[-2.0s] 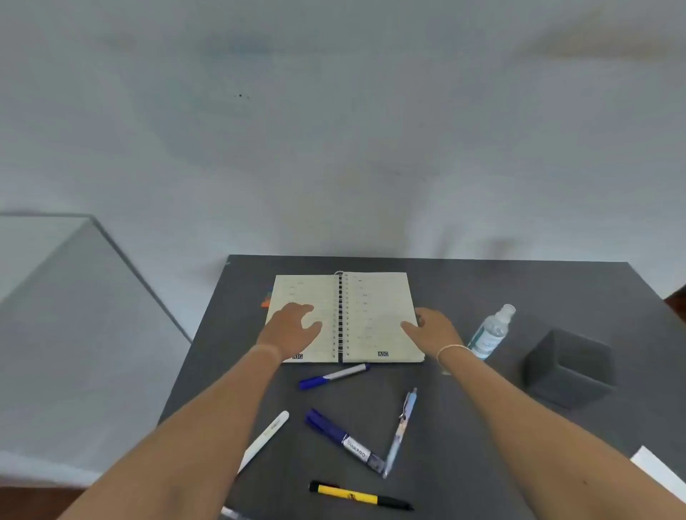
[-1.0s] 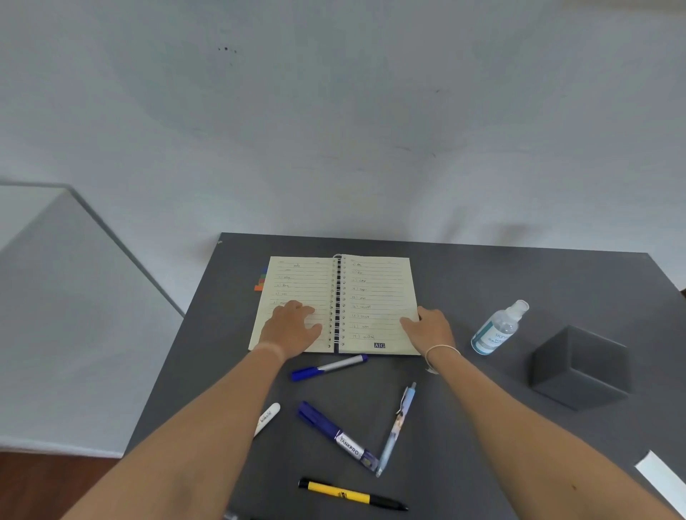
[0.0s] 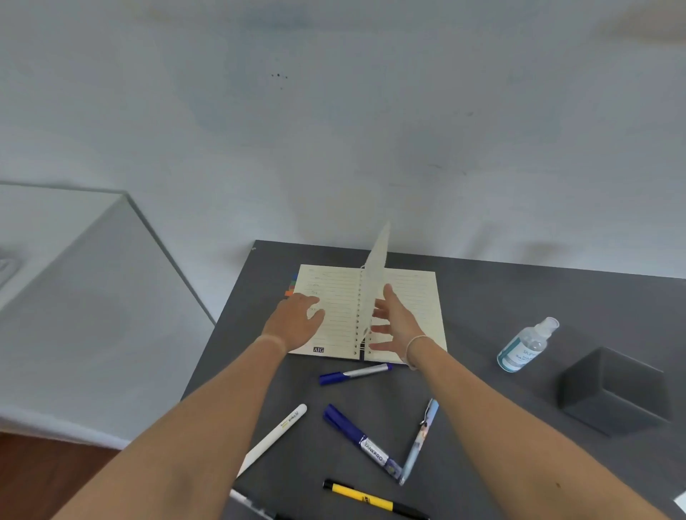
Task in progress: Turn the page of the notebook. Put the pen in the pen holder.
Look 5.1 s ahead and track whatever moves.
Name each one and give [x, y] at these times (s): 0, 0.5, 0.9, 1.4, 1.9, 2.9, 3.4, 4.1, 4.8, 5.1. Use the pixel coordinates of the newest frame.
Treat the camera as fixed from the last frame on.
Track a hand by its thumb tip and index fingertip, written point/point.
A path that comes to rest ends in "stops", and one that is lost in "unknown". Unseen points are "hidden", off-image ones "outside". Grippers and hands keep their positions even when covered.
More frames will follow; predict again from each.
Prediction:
notebook page: [374, 284] [331, 297] [334, 293] [330, 307] [332, 306] [324, 308] stops
thin white pen with blue cap: [355, 373] [355, 373] [355, 373] [355, 373] [355, 373] [355, 373] [358, 377] [292, 381] [313, 350] [401, 278]
white highlighter with green tip: [271, 440] [271, 440] [271, 440] [271, 440] [271, 440] [271, 440] [271, 440] [271, 440] [297, 390] [402, 292]
light blue pen: [419, 440] [419, 440] [419, 440] [419, 440] [419, 440] [419, 440] [417, 441] [361, 386] [397, 369] [513, 310]
thick blue marker: [362, 441] [362, 441] [362, 441] [362, 441] [362, 441] [362, 441] [362, 441] [362, 441] [414, 413] [503, 347]
left hand: [321, 311]/[317, 299] [287, 291]/[295, 292] [299, 284]/[311, 271] [302, 299]/[301, 279] [327, 320]/[330, 302] [325, 350]/[325, 334] [356, 383]/[360, 369] [286, 390]/[281, 398] [316, 368]/[307, 371] [407, 294]/[403, 303]
right hand: [384, 285]/[365, 302] [368, 305]/[370, 323] [390, 312]/[383, 328] [389, 321]/[389, 322] [390, 325]/[393, 321] [413, 347]/[414, 346] [422, 400]/[436, 405] [359, 398]/[362, 398] [387, 392]/[395, 388] [488, 319]/[494, 314]

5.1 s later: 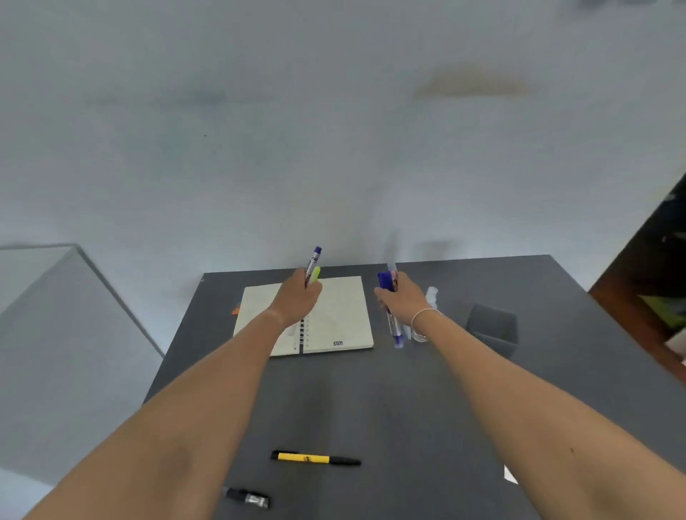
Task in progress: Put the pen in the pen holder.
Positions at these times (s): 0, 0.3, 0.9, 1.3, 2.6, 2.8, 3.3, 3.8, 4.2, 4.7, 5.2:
thin white pen with blue cap: [310, 269] [417, 242] [480, 272] [474, 291] [480, 314] stops
white highlighter with green tip: [313, 280] [420, 274] [492, 291] [483, 299] [486, 316] stops
light blue pen: [394, 281] [506, 263] [543, 294] [528, 303] [512, 322] stops
thick blue marker: [391, 309] [492, 279] [529, 302] [516, 308] [507, 320] stops
yellow and black pen: [315, 459] [315, 459] [315, 459] [315, 459] [315, 459] [315, 459] [315, 459] [306, 455] [341, 391] [485, 286] [524, 305]
black and clear pen: [238, 494] [238, 494] [238, 494] [238, 494] [238, 494] [238, 494] [238, 494] [237, 487] [282, 406] [438, 304] [505, 287]
left hand: [317, 281]/[313, 287] [427, 252]/[432, 252] [498, 274]/[500, 268] [491, 294]/[489, 287] [429, 309]/[428, 299] [380, 329]/[378, 318] [243, 440]/[255, 421] [233, 483]/[242, 471] [277, 409]/[280, 404] [434, 305]/[435, 303] [499, 290]/[494, 284]
right hand: [378, 290]/[383, 287] [488, 259]/[490, 255] [534, 290]/[539, 279] [521, 299]/[528, 288] [496, 297]/[487, 285] [442, 318]/[431, 307] [318, 424]/[304, 418] [319, 450]/[314, 446] [353, 398]/[351, 396] [491, 297]/[487, 294] [526, 311]/[526, 309]

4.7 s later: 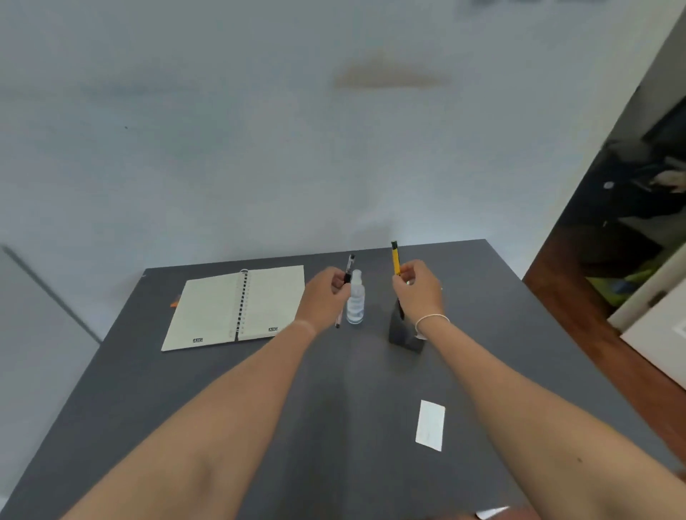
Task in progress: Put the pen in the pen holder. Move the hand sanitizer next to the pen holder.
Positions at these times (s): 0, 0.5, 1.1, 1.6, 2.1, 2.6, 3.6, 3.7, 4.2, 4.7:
thin white pen with blue cap: [404, 297] [404, 297] [404, 297] [404, 294] [402, 285] [399, 244] [382, 227] stops
white highlighter with green tip: [408, 298] [408, 298] [408, 298] [410, 305] [409, 295] [407, 250] [390, 230] stops
light blue pen: [434, 300] [434, 300] [434, 300] [434, 301] [431, 288] [421, 242] [403, 224] stops
thick blue marker: [425, 300] [425, 300] [425, 300] [426, 298] [424, 287] [417, 238] [399, 222] stops
yellow and black pen: [397, 266] [427, 285] [425, 312] [432, 312] [434, 297] [425, 246] [406, 226] stops
black and clear pen: [346, 283] [410, 264] [413, 298] [410, 294] [409, 284] [407, 239] [388, 222] stops
black mesh pen holder: [405, 327] [405, 327] [405, 327] [413, 328] [413, 316] [414, 265] [396, 245] stops
left hand: [347, 285]/[349, 283] [408, 268]/[404, 264] [398, 305]/[397, 299] [396, 323]/[394, 299] [402, 309]/[394, 291] [407, 265]/[396, 251] [386, 242]/[376, 234] [386, 242]/[376, 234] [400, 254]/[392, 247] [382, 318]/[374, 309]
right hand: [399, 275]/[397, 273] [436, 288]/[436, 285] [437, 314]/[435, 308] [426, 331]/[434, 313] [428, 317]/[435, 299] [429, 264]/[428, 248] [406, 245]/[408, 230] [405, 245]/[407, 230] [421, 254]/[420, 242] [403, 294]/[399, 281]

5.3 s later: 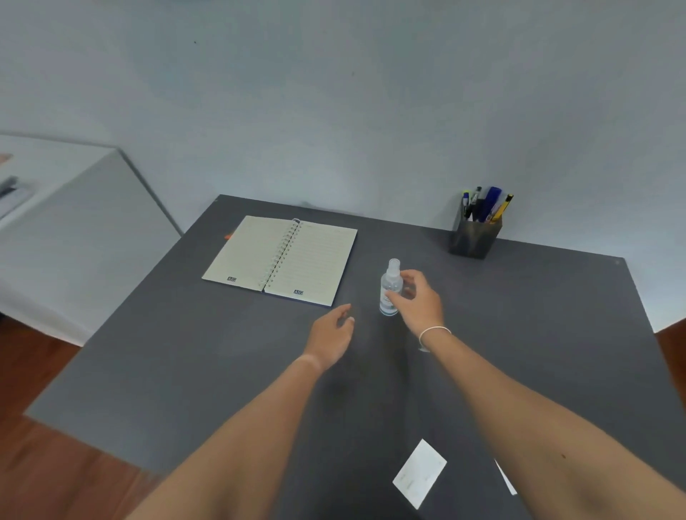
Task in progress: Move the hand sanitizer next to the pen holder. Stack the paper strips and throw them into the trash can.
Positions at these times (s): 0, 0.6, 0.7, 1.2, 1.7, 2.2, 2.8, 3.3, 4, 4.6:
hand sanitizer bottle: [391, 288] [453, 271] [474, 269] [519, 251] [523, 235] stops
white paper strip: [419, 473] [419, 473] [419, 473] [419, 473] [419, 473] [419, 473] [419, 473] [419, 473] [422, 464] [413, 455]
white paper strip: [506, 478] [506, 478] [506, 478] [506, 478] [506, 478] [506, 478] [506, 478] [506, 478] [497, 448] [491, 442]
left hand: [351, 319]/[349, 305] [408, 302]/[406, 286] [422, 305]/[421, 287] [448, 307]/[440, 289] [445, 308]/[440, 290] [447, 307]/[440, 290] [434, 348]/[430, 335] [433, 404]/[429, 383] [415, 495]/[437, 432] [411, 442]/[415, 436]
right hand: [387, 293]/[396, 277] [454, 262]/[464, 255] [475, 259]/[486, 253] [520, 240]/[533, 234] [524, 230]/[537, 221] [526, 237]/[541, 222] [515, 306]/[523, 290] [500, 396]/[500, 380] [523, 477]/[485, 421] [505, 470]/[484, 422]

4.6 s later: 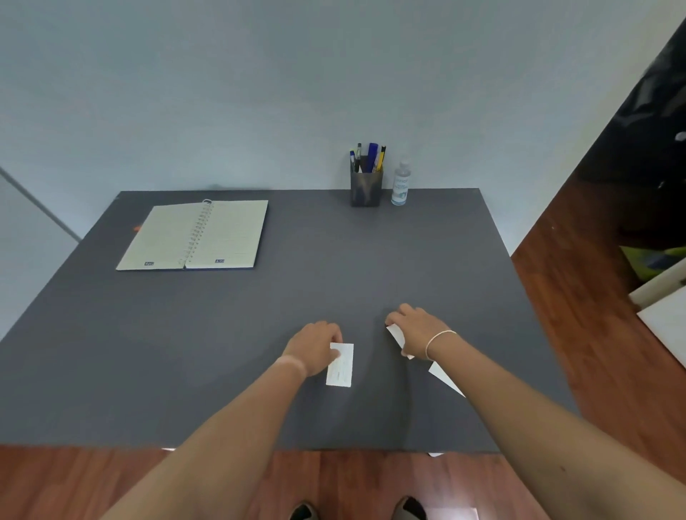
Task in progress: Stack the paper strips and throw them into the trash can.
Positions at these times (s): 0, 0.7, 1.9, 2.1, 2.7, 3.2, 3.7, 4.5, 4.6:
white paper strip: [341, 365] [341, 348] [342, 322] [346, 318] [353, 320] [361, 322] [390, 329] [380, 332] [378, 331]
white paper strip: [399, 339] [404, 341] [368, 318] [366, 315] [356, 321] [361, 323] [392, 331] [381, 334] [379, 333]
white paper strip: [446, 378] [446, 378] [446, 378] [446, 378] [446, 378] [446, 378] [450, 372] [432, 363] [433, 357]
left hand: [334, 349]/[337, 345] [327, 339]/[333, 335] [328, 325]/[333, 317] [330, 323]/[333, 317] [338, 321]/[343, 317] [346, 322]/[350, 316] [375, 330]/[379, 321] [364, 333]/[367, 323] [361, 333]/[365, 323]
right hand: [407, 350]/[389, 323] [398, 348]/[392, 328] [384, 311]/[370, 296] [381, 315]/[376, 308] [380, 317]/[371, 314] [432, 343]/[421, 337] [450, 384]/[460, 363] [449, 373]/[444, 365] [439, 375]/[441, 362]

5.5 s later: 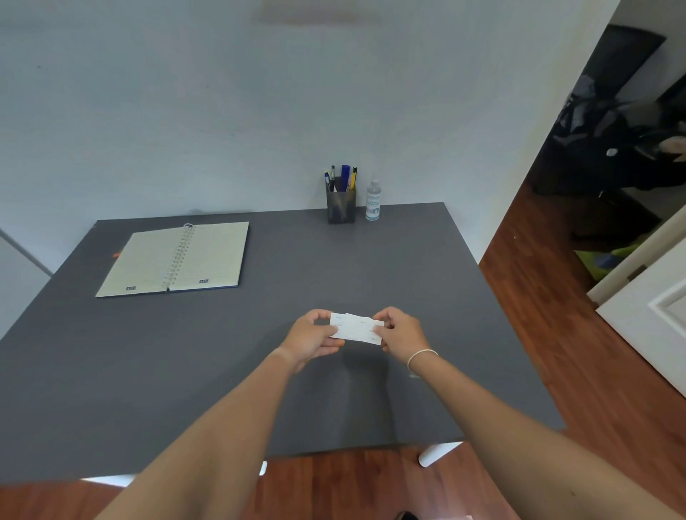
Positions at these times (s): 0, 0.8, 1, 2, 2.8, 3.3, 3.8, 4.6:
white paper strip: [350, 327] [352, 325] [353, 323] [390, 308] [429, 279] [457, 276] [490, 256] [462, 286]
white paper strip: [350, 327] [352, 325] [353, 323] [390, 308] [429, 279] [457, 276] [490, 256] [462, 286]
white paper strip: [366, 328] [352, 325] [353, 323] [392, 307] [430, 277] [457, 274] [491, 254] [462, 283]
left hand: [336, 328]/[338, 319] [337, 328]/[338, 317] [337, 328]/[339, 309] [374, 312]/[376, 294] [397, 280]/[403, 271] [421, 275]/[428, 271] [450, 264]/[452, 257] [458, 258]/[458, 248]
right hand: [378, 329]/[373, 324] [365, 327]/[363, 309] [370, 325]/[363, 306] [405, 308]/[396, 296] [441, 284]/[439, 271] [467, 283]/[468, 272] [496, 264]/[500, 257] [467, 289]/[468, 284]

